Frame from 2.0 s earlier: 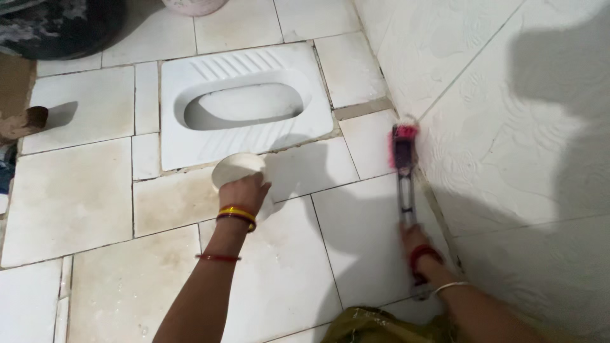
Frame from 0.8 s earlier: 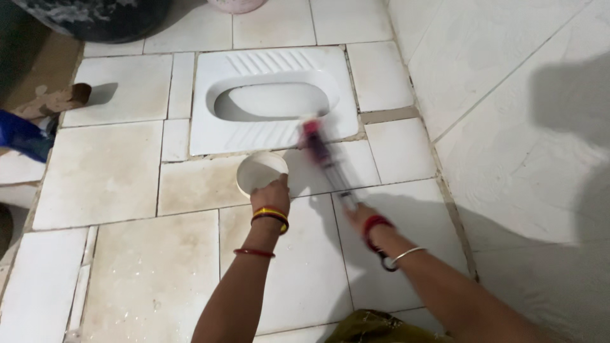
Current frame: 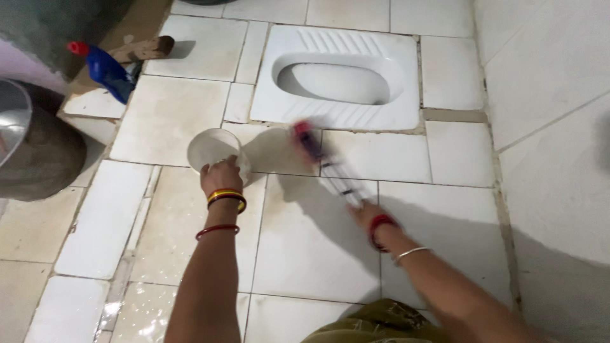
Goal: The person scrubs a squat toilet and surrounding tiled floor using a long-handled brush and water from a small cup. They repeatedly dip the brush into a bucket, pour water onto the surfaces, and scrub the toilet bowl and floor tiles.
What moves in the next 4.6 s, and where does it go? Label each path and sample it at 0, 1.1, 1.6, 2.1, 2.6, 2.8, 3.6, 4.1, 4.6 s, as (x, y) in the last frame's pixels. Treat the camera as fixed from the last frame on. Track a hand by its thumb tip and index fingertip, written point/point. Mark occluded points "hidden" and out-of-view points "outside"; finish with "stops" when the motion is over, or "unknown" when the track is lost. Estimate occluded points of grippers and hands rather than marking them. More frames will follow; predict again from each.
small white plastic cup: (216, 155) (219, 167) (239, 143) (251, 148) (254, 135) (262, 138) (249, 117) stops
long-handled brush with pink bristles: (338, 179) (301, 175) (346, 142) (310, 119) (361, 124) (310, 107) (289, 122) (287, 107) (287, 95)
left hand: (235, 165)/(236, 158) (233, 186)/(220, 177) (249, 167)/(242, 158) (257, 166)/(252, 155) (267, 148)/(257, 146) (283, 146)/(255, 137) (275, 112)/(245, 95) (274, 106)/(240, 92) (271, 102)/(239, 92)
right hand: (348, 206)/(361, 207) (316, 202)/(331, 195) (354, 168)/(375, 163) (340, 141)/(340, 114) (386, 139)/(391, 126) (335, 122)/(340, 113) (318, 124)/(327, 120) (315, 116)/(322, 107) (309, 112)/(316, 104)

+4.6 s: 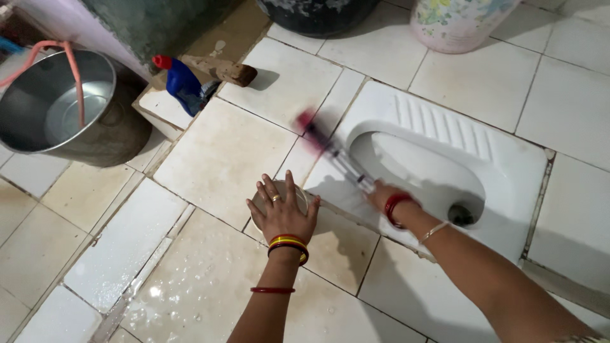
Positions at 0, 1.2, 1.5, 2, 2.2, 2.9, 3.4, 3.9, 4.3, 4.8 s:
small white plastic cup: (282, 203) (277, 201) (273, 201) (351, 189) (360, 181) (362, 177) (334, 204) (323, 213) (314, 213) (306, 195)
long-handled brush with pink bristles: (345, 165) (470, 160) (441, 167) (540, 194) (426, 154) (376, 162) (433, 204) (434, 210) (409, 206) (371, 174)
left hand: (316, 196)/(285, 170) (311, 204)/(286, 171) (304, 210)/(282, 170) (379, 206)/(366, 161) (389, 199)/(374, 153) (391, 193)/(378, 147) (366, 223)/(353, 174) (355, 236)/(336, 185) (341, 228)/(329, 228) (332, 212)/(326, 201)
right hand: (364, 196)/(376, 185) (457, 181)/(473, 185) (429, 186)/(441, 192) (511, 199)/(518, 214) (441, 182)/(451, 183) (397, 191)/(409, 190) (442, 229)/(455, 227) (449, 241)/(466, 243) (426, 237)/(442, 242) (391, 203)/(405, 202)

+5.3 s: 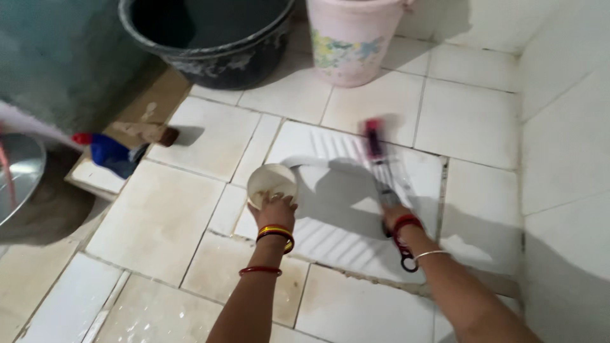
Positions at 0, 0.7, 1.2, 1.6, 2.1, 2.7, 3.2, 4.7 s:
small white plastic cup: (273, 188) (345, 157) (344, 139) (359, 95) (357, 69) (232, 67) outside (236, 49)
long-handled brush with pink bristles: (384, 183) (421, 169) (400, 151) (429, 121) (427, 93) (299, 91) (289, 94) (298, 103)
left hand: (293, 207)/(290, 198) (360, 182)/(357, 176) (351, 160)/(353, 157) (364, 117)/(368, 113) (360, 96)/(364, 91) (243, 88)/(247, 82) (199, 12)/(206, 7) (239, 60)/(242, 57)
right hand: (385, 197)/(400, 204) (424, 190)/(434, 200) (399, 174)/(413, 175) (422, 149)/(436, 148) (415, 127)/(433, 127) (309, 125)/(325, 117) (290, 121)/(310, 114) (305, 125)/(314, 113)

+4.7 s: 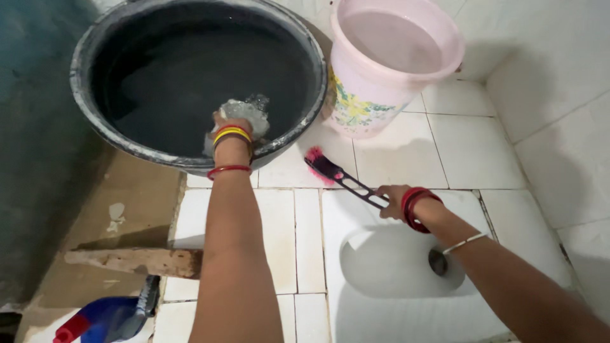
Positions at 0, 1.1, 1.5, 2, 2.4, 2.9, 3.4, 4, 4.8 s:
small white plastic cup: (238, 124) (215, 167) (230, 276) (215, 314) (218, 305) (219, 300) (221, 303) outside outside
long-handled brush with pink bristles: (355, 187) (339, 207) (306, 252) (291, 251) (286, 251) (286, 229) (286, 226) (295, 264) outside
left hand: (248, 139)/(245, 131) (237, 197)/(222, 186) (244, 302)/(237, 295) (253, 338)/(201, 294) (251, 324)/(209, 298) (235, 316)/(227, 305) (234, 318)/(229, 306) outside outside
right hand: (382, 217)/(376, 195) (363, 237)/(363, 211) (334, 281)/(338, 263) (319, 265)/(328, 253) (319, 259)/(330, 249) (316, 245)/(325, 234) (314, 242)/(322, 230) (317, 279)/(333, 272) outside

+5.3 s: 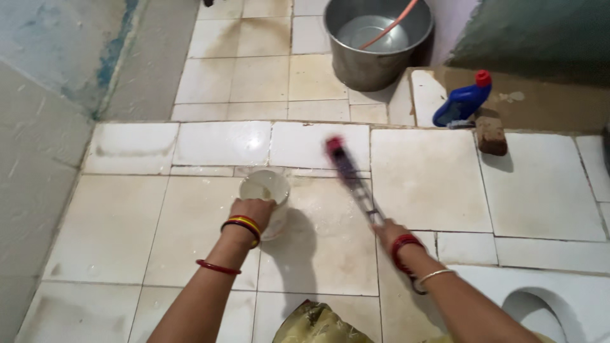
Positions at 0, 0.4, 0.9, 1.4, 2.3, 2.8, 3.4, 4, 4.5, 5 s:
small white plastic cup: (265, 197) (228, 207) (180, 217) (163, 226) (159, 205) (177, 193) (175, 170) (163, 172) (109, 215) (109, 214)
long-handled brush with pink bristles: (363, 198) (298, 213) (271, 213) (264, 205) (293, 177) (224, 174) (266, 153) (200, 156) (182, 130) (190, 146)
left hand: (265, 210)/(271, 208) (227, 216)/(234, 214) (187, 232)/(191, 229) (192, 229)/(179, 218) (177, 211)/(177, 191) (195, 199)/(194, 182) (191, 176)/(191, 159) (174, 178)/(181, 171) (126, 216)/(130, 205) (134, 208)/(133, 206)
right hand: (372, 225)/(385, 230) (323, 234)/(337, 229) (295, 234)/(309, 228) (283, 224)/(299, 218) (294, 198)/(313, 199) (237, 189)/(255, 183) (277, 170)/(295, 166) (218, 166)/(235, 158) (195, 140)/(218, 143) (201, 158)/(223, 159)

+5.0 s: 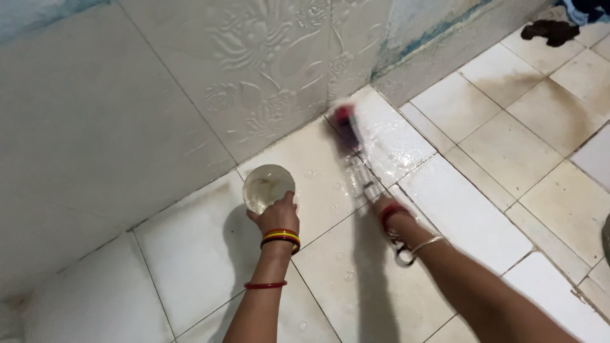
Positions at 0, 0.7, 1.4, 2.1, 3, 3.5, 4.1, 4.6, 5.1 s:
small white plastic cup: (270, 191) (218, 196) (191, 240) (151, 266) outside outside outside outside outside
long-handled brush with pink bristles: (363, 171) (279, 223) (287, 226) (243, 226) (170, 253) (137, 279) (140, 289) (94, 338) outside
left hand: (292, 206)/(291, 199) (236, 205)/(236, 196) (211, 241)/(211, 232) (173, 279)/(178, 268) outside outside outside outside outside
right hand: (365, 194)/(378, 206) (309, 239)/(322, 234) (319, 250)/(332, 243) (269, 243)/(287, 236) (190, 278)/(215, 261) (154, 307)/(183, 279) (154, 320)/(186, 292) outside/(153, 326) outside/(124, 333)

